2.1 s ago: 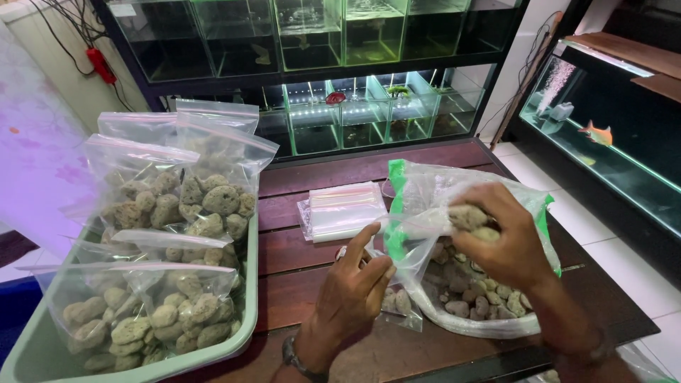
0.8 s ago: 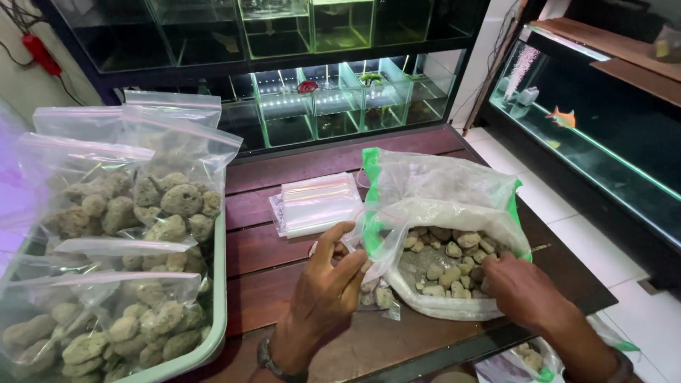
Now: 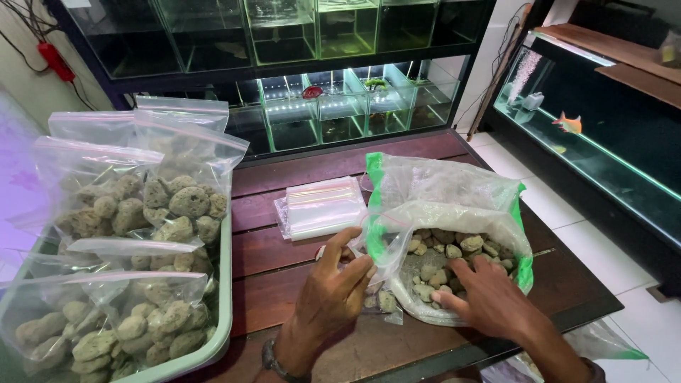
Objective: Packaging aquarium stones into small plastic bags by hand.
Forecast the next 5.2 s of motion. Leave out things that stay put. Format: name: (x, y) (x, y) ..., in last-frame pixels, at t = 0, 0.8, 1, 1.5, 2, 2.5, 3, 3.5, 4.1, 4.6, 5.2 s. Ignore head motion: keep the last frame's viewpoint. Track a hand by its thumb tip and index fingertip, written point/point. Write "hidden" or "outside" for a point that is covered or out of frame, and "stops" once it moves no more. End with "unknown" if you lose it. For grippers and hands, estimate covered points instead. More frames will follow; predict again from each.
clear zip bag of stones: (381, 269) (395, 271) (394, 271) (395, 271) (398, 273) (399, 271) (392, 278) (391, 271) (414, 279) stops
handful of porous stones: hidden hidden (446, 285) (445, 287) (456, 274) (462, 224) (395, 242) (395, 254) hidden hidden hidden
handful of porous stones: hidden hidden hidden hidden hidden hidden hidden hidden hidden (455, 276) (474, 212)
left hand: (369, 266)/(368, 266) (386, 281)/(383, 275) (386, 281)/(384, 277) (384, 280)/(382, 276) (385, 281)/(384, 276) (382, 282)/(388, 275) (381, 276)/(387, 269) (379, 272)/(379, 267) (404, 255)/(406, 251) (411, 280)/(399, 269) (411, 276)/(401, 268)
right hand: (435, 294)/(448, 267) (433, 303)/(422, 268) (436, 303)/(431, 275) (439, 305)/(435, 282) (448, 282)/(440, 267) (453, 233)/(449, 228) (394, 258)/(381, 231) (434, 277)/(439, 273) (424, 301)/(433, 275) (451, 288)/(442, 273) (457, 228)/(451, 206)

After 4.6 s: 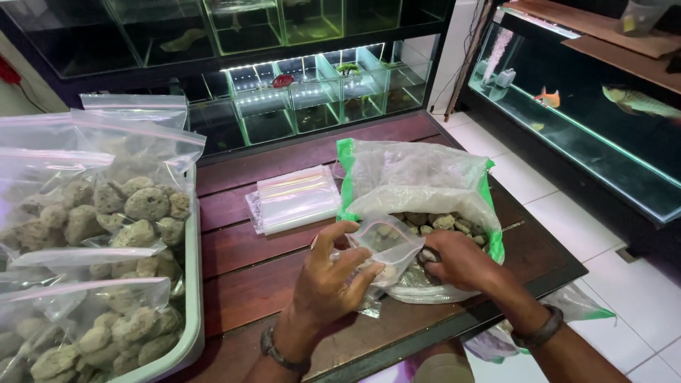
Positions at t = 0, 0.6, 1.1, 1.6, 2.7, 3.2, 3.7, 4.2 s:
handful of porous stones: (429, 256) (438, 192) hidden hidden hidden hidden hidden hidden
handful of porous stones: hidden hidden hidden hidden (426, 261) (422, 265) (425, 254) (384, 224)
left hand: (380, 265)/(367, 255) (379, 260)/(369, 254) (375, 260)/(368, 255) (378, 260)/(370, 255) (366, 251)/(363, 247) stops
right hand: (426, 268)/(416, 254) (423, 209)/(417, 188) (431, 215)/(419, 194) (452, 261)/(450, 231) (423, 271)/(421, 248) (420, 275)/(414, 257) (430, 259)/(429, 252) (386, 236)/(373, 226)

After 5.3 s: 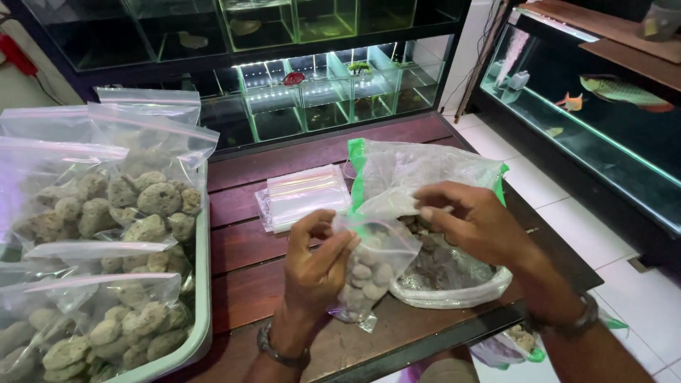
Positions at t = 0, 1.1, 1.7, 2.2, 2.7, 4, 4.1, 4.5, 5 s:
clear zip bag of stones: (371, 268) (370, 272) (358, 273) (367, 273) (368, 271) (354, 257) (355, 256) (355, 260) (362, 260)
handful of porous stones: hidden hidden (409, 267) (423, 266) (401, 215) hidden hidden hidden hidden
left hand: (350, 236)/(349, 232) (362, 240)/(358, 236) (342, 232)/(339, 231) (356, 239)/(352, 239) (361, 245)/(358, 241) (310, 207)/(309, 199) (315, 209)/(309, 188) (343, 222)/(343, 202) (352, 236)/(346, 234)
right hand: (424, 216)/(413, 199) (405, 274)/(388, 250) (414, 281)/(402, 259) (425, 276)/(414, 263) (396, 225)/(376, 210) (400, 206)/(394, 196) (403, 207)/(398, 198) (456, 262)/(465, 260) (439, 262)/(439, 230)

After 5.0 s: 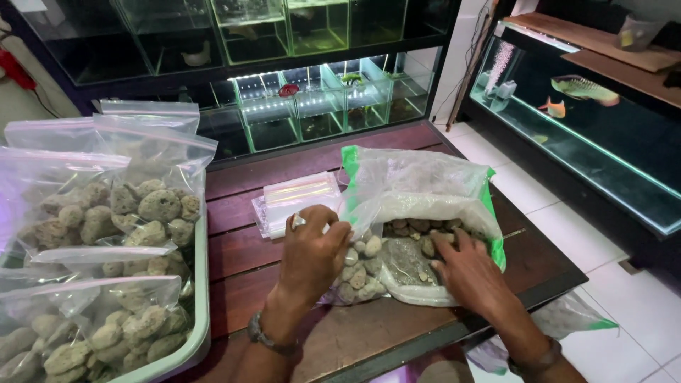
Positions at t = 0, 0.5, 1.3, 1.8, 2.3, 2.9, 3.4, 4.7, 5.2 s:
handful of porous stones: hidden hidden (436, 254) (437, 256) (361, 176) (352, 215) hidden hidden hidden
left hand: (350, 237)/(344, 234) (335, 263)/(345, 231) (346, 252)/(347, 247) (351, 250)/(349, 246) (352, 245)/(353, 239) (346, 237)/(349, 229) (313, 216)/(305, 195) (321, 238)/(308, 219) (323, 239)/(309, 216)
right hand: (433, 263)/(433, 232) (428, 269)/(418, 243) (433, 274)/(434, 253) (439, 273)/(438, 251) (353, 195)/(358, 161) (387, 205)/(385, 182) (395, 196)/(392, 195) (414, 225)/(410, 222) (394, 231)/(387, 224)

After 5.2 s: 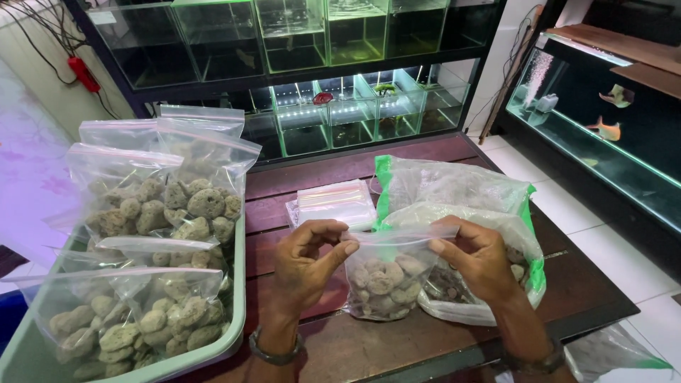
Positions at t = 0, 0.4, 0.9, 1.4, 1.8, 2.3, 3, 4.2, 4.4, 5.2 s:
left hand: (357, 246)/(344, 223) (357, 245)/(346, 223) (378, 253)/(367, 220) (379, 256)/(372, 229) (388, 258)/(366, 214) (391, 258)/(371, 220) (381, 255)/(366, 221) (369, 252)/(353, 221) (358, 246)/(343, 222) (352, 235)/(338, 215)
right hand: (428, 243)/(421, 235) (425, 246)/(421, 235) (421, 248)/(417, 248) (411, 252)/(408, 250) (414, 256)/(407, 246) (401, 257)/(400, 255) (398, 261)/(396, 249) (380, 256)/(380, 252) (412, 251)/(410, 251) (405, 305)/(410, 251)

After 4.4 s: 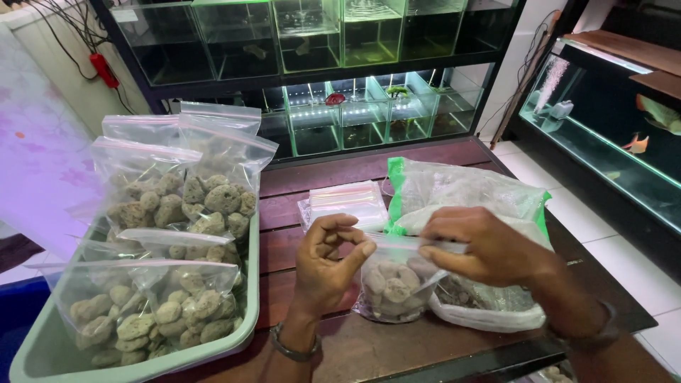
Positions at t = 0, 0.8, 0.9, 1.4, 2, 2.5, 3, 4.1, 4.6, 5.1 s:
clear zip bag of stones: (397, 278) (403, 274) (403, 277) (410, 253) (190, 195) (150, 218) (130, 231) stops
left hand: (371, 248)/(355, 223) (364, 236)/(351, 216) (370, 238)/(354, 212) (380, 310)/(370, 262) (148, 269)/(136, 221) (136, 264)/(82, 219) (339, 288)/(344, 280) (416, 156)/(421, 166) (444, 199)/(427, 201) (437, 170)/(426, 185)
right hand: (424, 254)/(422, 254) (415, 309)/(420, 254) (403, 301)/(417, 277) (395, 312)/(410, 252) (143, 282)/(171, 217) (150, 267)/(162, 236) (421, 376)/(408, 353) (534, 161)/(526, 172) (488, 195)/(491, 205) (494, 182)/(489, 192)

